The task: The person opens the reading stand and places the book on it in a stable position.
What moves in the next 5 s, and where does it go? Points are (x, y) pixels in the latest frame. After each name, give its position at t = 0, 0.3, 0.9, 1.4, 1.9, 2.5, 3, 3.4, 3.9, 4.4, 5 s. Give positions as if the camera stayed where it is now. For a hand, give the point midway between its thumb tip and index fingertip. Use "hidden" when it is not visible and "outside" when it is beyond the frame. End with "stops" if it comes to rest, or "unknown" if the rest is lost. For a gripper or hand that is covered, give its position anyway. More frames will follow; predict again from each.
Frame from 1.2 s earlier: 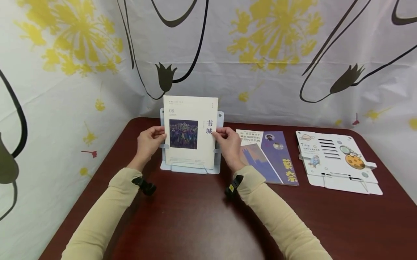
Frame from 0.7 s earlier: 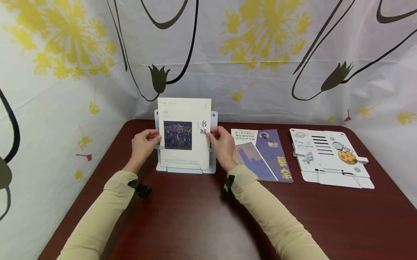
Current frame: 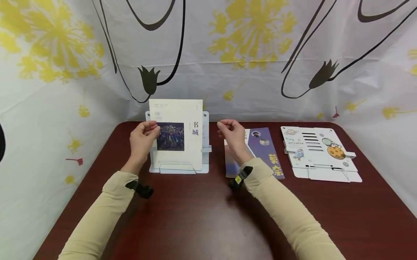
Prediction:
left hand: (161, 125) (192, 130) (248, 151) (279, 159) (303, 165) (311, 168) (315, 170) (315, 171) (317, 173) stops
right hand: (223, 123) (246, 128) (308, 147) (362, 163) (358, 168) (352, 171) (349, 172) (348, 172) (355, 176) (357, 179) (360, 177)

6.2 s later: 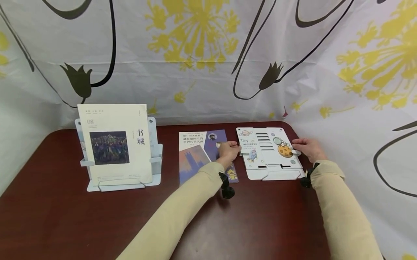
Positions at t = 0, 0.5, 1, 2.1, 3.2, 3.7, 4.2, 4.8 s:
white reading stand with space cartoons: (268, 151) (268, 151) (268, 150) (273, 145) (279, 149) (282, 153) (288, 159) (288, 165)
left hand: (243, 145) (246, 146) (246, 146) (250, 145) (259, 115) (294, 120) (309, 135) (305, 140)
right hand: (297, 144) (295, 146) (295, 145) (302, 140) (315, 152) (317, 160) (324, 174) (323, 185)

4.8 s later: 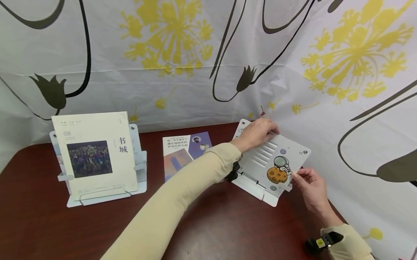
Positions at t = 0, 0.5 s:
right hand: (298, 174) (291, 188)

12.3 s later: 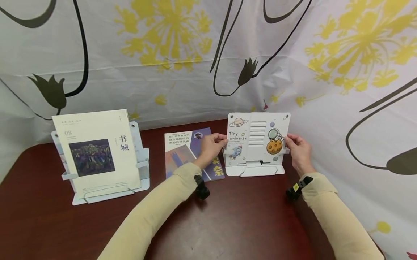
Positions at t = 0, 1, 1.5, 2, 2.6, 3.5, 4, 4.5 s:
left hand: (231, 139) (233, 140) (233, 140) (221, 138) (173, 142) (168, 148) (169, 146) (166, 152)
right hand: (289, 136) (287, 132) (286, 131) (297, 130) (232, 159) (223, 160) (223, 160) (222, 156)

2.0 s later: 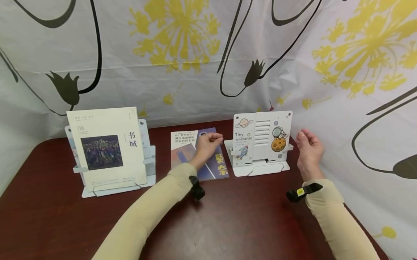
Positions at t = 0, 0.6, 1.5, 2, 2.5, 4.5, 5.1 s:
purple art book: (196, 153) (197, 154) (198, 154) (197, 151) (196, 155) (266, 113) (271, 118)
left hand: (226, 137) (179, 140) (174, 147) (175, 145) (172, 150) (240, 115) (246, 118)
right hand: (303, 131) (237, 158) (228, 159) (228, 159) (227, 155) (298, 110) (299, 115)

